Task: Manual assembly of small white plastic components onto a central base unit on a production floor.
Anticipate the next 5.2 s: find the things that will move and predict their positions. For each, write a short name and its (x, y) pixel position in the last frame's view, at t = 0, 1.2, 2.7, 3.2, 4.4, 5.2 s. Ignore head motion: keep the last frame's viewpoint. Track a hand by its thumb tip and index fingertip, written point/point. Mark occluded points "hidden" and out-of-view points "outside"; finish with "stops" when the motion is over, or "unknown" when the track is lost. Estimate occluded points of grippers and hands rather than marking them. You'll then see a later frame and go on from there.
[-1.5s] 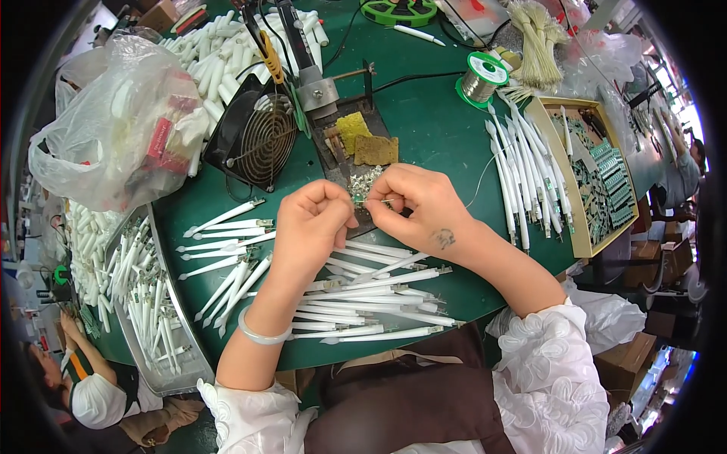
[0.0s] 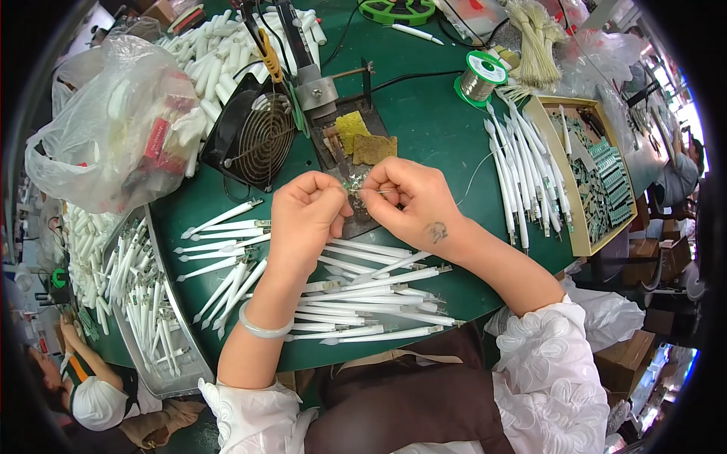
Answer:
white LED candle stick with circuit board: (344, 191) (310, 220) (236, 225) stops
white LED candle stick with circuit board: hidden (365, 247) (348, 240) (348, 222) (346, 201) (338, 198)
thin silver solder wire: (378, 191) (390, 220) (381, 219) (382, 203) (380, 193) (384, 194)
left hand: (341, 192)/(343, 193) (310, 223)/(311, 223) (347, 236)/(351, 237) (351, 222)/(352, 223) (345, 195)/(345, 195) (337, 197)/(339, 197)
right hand: (367, 197)/(372, 191) (387, 235)/(389, 229) (375, 230)/(368, 220) (378, 216)/(379, 207) (371, 198)/(376, 195) (376, 198)/(382, 195)

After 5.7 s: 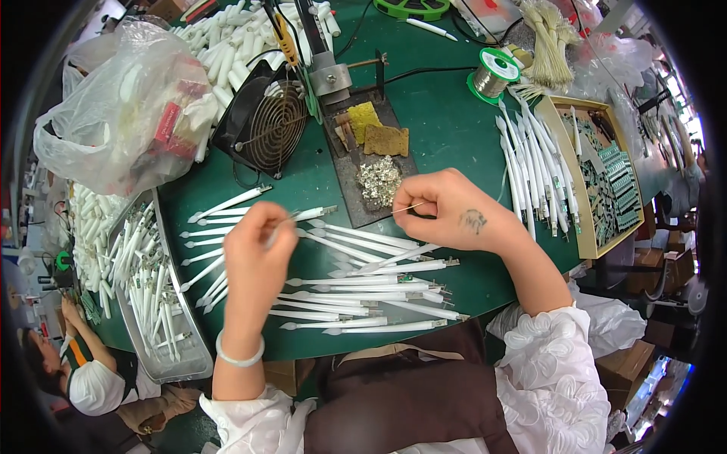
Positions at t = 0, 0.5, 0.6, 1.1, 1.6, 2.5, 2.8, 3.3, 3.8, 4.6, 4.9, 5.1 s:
white LED candle stick with circuit board: (276, 233) (217, 255) stops
white LED candle stick with circuit board: (369, 236) (369, 236) (376, 243) (367, 224) (367, 223) (364, 224) (364, 225) (364, 226) (366, 223) (362, 203) (359, 197) (359, 192)
thin silver solder wire: (406, 209) (398, 228) (396, 231) (408, 200) (393, 216) (387, 221) (385, 228) (385, 220) (387, 218) (387, 192) (394, 183) (390, 186)
left hand: (284, 226)/(283, 222) (335, 245)/(338, 222) (370, 250)/(374, 226) (373, 227)/(375, 224) (373, 227)/(374, 224) (369, 222)/(372, 223) (369, 226)/(372, 225) (371, 229)/(371, 229) (365, 224)/(367, 222) (360, 201)/(366, 204) (354, 193)/(360, 197) (354, 186)/(359, 191)
right hand: (405, 216)/(410, 213) (414, 250)/(418, 238) (404, 245)/(407, 232) (392, 211)/(397, 211) (394, 219)/(395, 213) (396, 218)/(391, 215) (394, 225)/(389, 218) (394, 221)/(393, 217) (388, 217)/(387, 213) (378, 200)/(385, 188) (380, 194)/(388, 185) (379, 188)/(388, 184)

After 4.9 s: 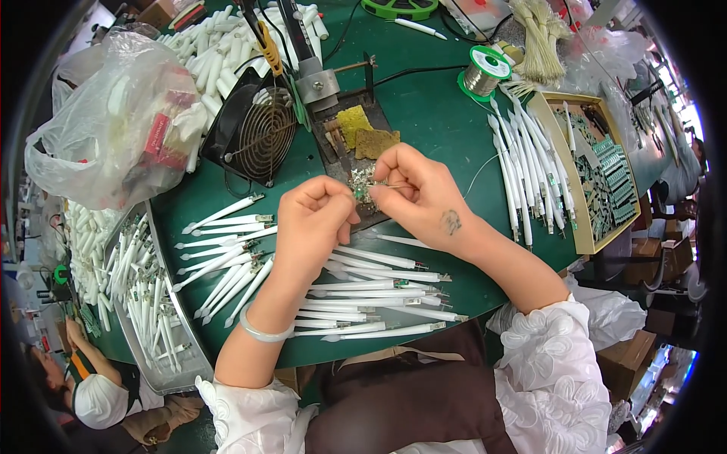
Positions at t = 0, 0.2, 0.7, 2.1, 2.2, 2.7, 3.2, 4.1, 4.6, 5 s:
white LED candle stick with circuit board: (353, 203) (353, 197) (351, 192) (348, 192) (340, 210) (311, 210) (203, 247) stops
white LED candle stick with circuit board: (404, 241) (404, 241) (404, 241) (404, 241) (404, 241) (417, 242) (369, 233) (364, 229) (365, 223) (362, 213)
thin silver solder wire: (389, 186) (384, 190) (380, 187) (381, 187) (380, 187) (422, 219) (389, 219) (397, 200) (395, 200) (389, 195)
left hand: (348, 198)/(354, 202) (348, 191)/(353, 196) (348, 189)/(351, 193) (349, 189)/(347, 188) (347, 188)/(345, 189) (313, 212)/(311, 213) (231, 250)/(228, 241) (366, 229)/(370, 225) (372, 220)/(374, 219) (361, 217)/(363, 218)
right hand: (375, 198)/(382, 189) (374, 192)/(383, 188) (369, 191)/(378, 188) (370, 191)/(377, 187) (371, 191)/(378, 187) (436, 244)/(447, 227) (407, 238)/(411, 225) (384, 217)/(388, 215) (381, 213)/(389, 209) (377, 205)/(384, 204)

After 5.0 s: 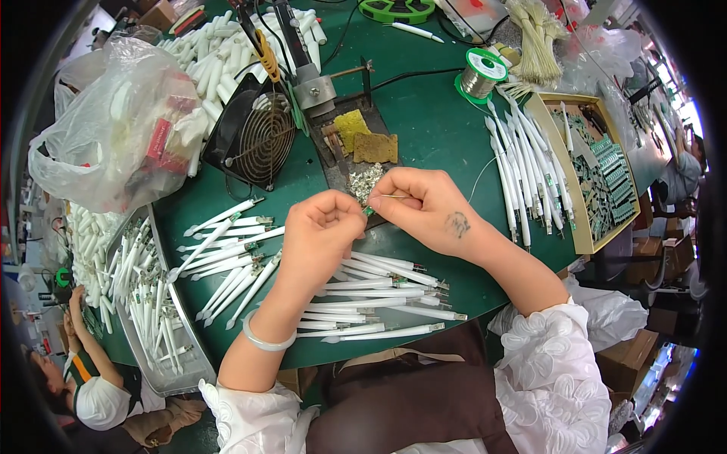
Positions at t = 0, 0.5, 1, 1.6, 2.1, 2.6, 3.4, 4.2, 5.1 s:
white LED candle stick with circuit board: (360, 216) (356, 209) (347, 195) (348, 196) (346, 191) (347, 192) (349, 191) (240, 259) (222, 246)
white LED candle stick with circuit board: (381, 259) (381, 259) (381, 259) (381, 259) (381, 259) (381, 259) (381, 259) (381, 259) (361, 232)
thin silver solder wire: (387, 197) (386, 194) (383, 190) (382, 192) (380, 187) (382, 188) (384, 188) (424, 249) (404, 222)
left hand: (360, 219)/(362, 220) (357, 212)/(359, 212) (348, 196)/(348, 196) (347, 198)/(347, 198) (346, 191)/(346, 191) (346, 194)/(346, 194) (349, 198)/(347, 197) (255, 250)/(253, 249) (379, 238)/(377, 223)
right hand: (376, 208)/(383, 207) (377, 206)/(379, 198) (369, 192)/(380, 189) (371, 197)/(383, 191) (367, 192)/(378, 189) (372, 191)/(378, 188) (373, 191)/(379, 188) (434, 270)/(435, 255) (411, 228)/(410, 219)

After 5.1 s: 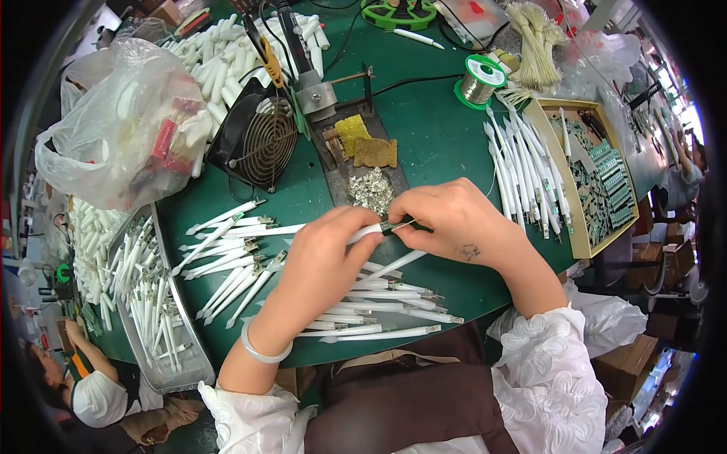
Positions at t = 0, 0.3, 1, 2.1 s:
white LED candle stick with circuit board: (359, 234) (353, 237) (360, 232) (353, 219)
thin silver solder wire: (401, 225) (396, 224) (386, 222) (383, 205)
left hand: (376, 240)/(375, 225) (372, 238)/(368, 226) (365, 233)/(366, 232) (351, 219)/(355, 220)
right hand: (407, 231)/(406, 221) (398, 232)/(399, 221) (389, 228)/(389, 220) (376, 215)/(381, 197)

